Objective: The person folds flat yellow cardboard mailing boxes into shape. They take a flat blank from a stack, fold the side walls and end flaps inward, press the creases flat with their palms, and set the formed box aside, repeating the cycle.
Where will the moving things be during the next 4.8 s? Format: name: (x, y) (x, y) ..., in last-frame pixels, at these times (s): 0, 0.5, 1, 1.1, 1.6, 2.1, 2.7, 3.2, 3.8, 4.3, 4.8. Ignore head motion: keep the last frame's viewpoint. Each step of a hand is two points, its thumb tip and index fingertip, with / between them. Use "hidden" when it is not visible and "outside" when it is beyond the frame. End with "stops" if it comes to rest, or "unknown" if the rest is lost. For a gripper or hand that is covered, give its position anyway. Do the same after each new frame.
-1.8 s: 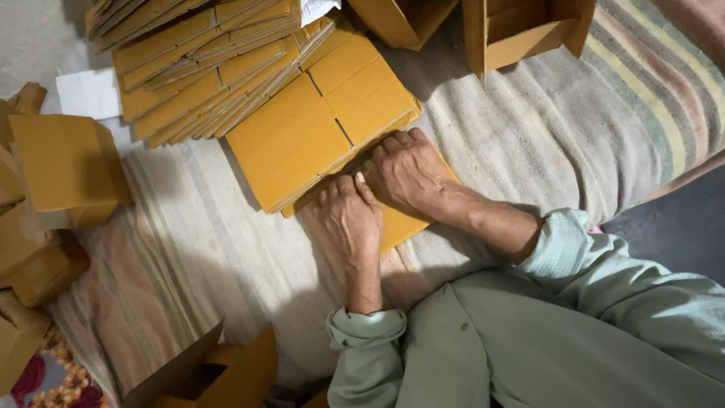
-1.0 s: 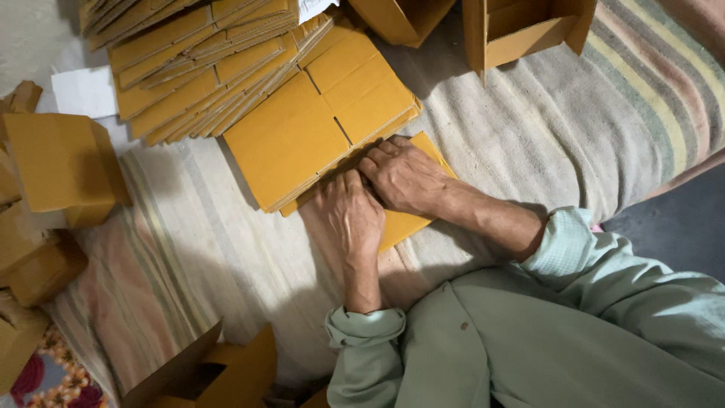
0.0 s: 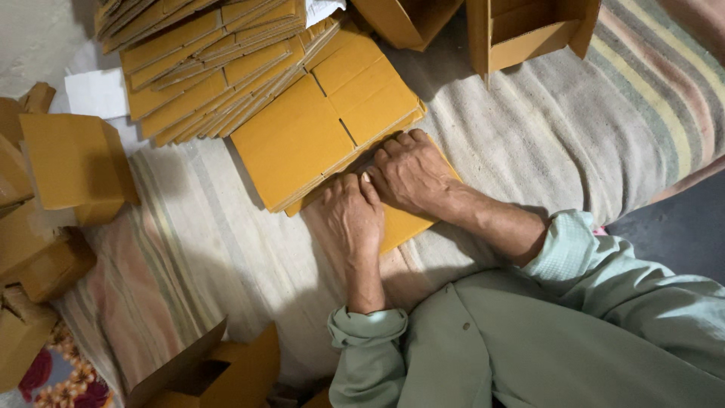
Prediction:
yellow cardboard box: (392, 204) (391, 205) (389, 197) (390, 195) (392, 196) (395, 194) (399, 197) (341, 195) outside hidden hidden
yellow cardboard box with open flaps: (212, 374) (212, 374) (212, 374) (212, 374) (212, 374) (212, 374) (212, 374) (212, 374) (138, 392) (122, 351) hidden
left hand: (365, 177)/(358, 183) (365, 177)/(356, 187) (381, 192)/(352, 165) (401, 210)/(359, 173) (408, 244)/(361, 198) (409, 244)/(374, 194) (374, 236)/(345, 203) (343, 227)/(337, 213) (358, 226)/(355, 210) (277, 228)/(244, 214) (120, 359)/(92, 365)
right hand: (369, 176)/(389, 168) (376, 177)/(388, 150) (393, 228)/(386, 155) (402, 248)/(382, 167) (426, 243)/(392, 161) (417, 244)/(384, 174) (436, 184)/(444, 136) (390, 173)/(396, 124) outside (373, 274)/(348, 264) (431, 121)/(428, 94)

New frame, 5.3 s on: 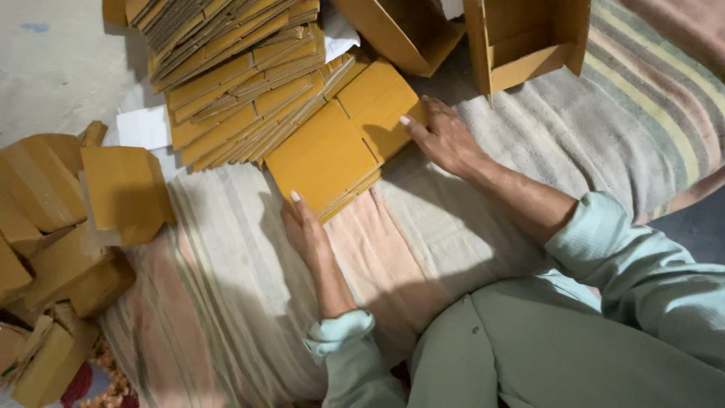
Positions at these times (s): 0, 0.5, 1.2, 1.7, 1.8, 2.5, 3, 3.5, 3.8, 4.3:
yellow cardboard box: (343, 136) (370, 160) (395, 241) (404, 236) (405, 235) (414, 228) (421, 225) (404, 228) (419, 216) (426, 207)
left hand: (293, 191)/(284, 194) (324, 263)/(300, 246) (337, 295)/(330, 266) (345, 259)/(328, 239) (356, 251)/(328, 227) (367, 258)/(358, 214) (322, 283)/(342, 213) (363, 252)/(346, 210) (389, 215)/(364, 190) (401, 221)/(366, 195)
right hand: (402, 118)/(424, 93) (466, 154)/(469, 126) (464, 198)/(436, 157) (432, 179)/(420, 160) (430, 181)/(418, 172) (484, 157)/(425, 161) (386, 285)/(366, 210) (403, 200)/(401, 147) (388, 232)/(376, 178) (404, 213)/(390, 167)

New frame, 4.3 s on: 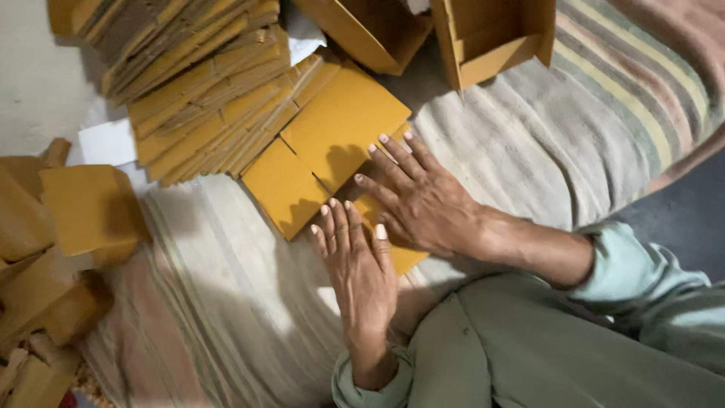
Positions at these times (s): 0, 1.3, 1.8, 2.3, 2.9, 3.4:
left hand: (381, 226)/(344, 201) (356, 214)/(342, 208) (375, 243)/(349, 211) (415, 278)/(363, 237) (412, 267)/(377, 230) (407, 270)/(367, 229)
right hand: (384, 216)/(367, 170) (368, 213)/(366, 175) (385, 254)/(366, 201) (417, 254)/(385, 210) (426, 250)/(395, 214) (438, 241)/(410, 198)

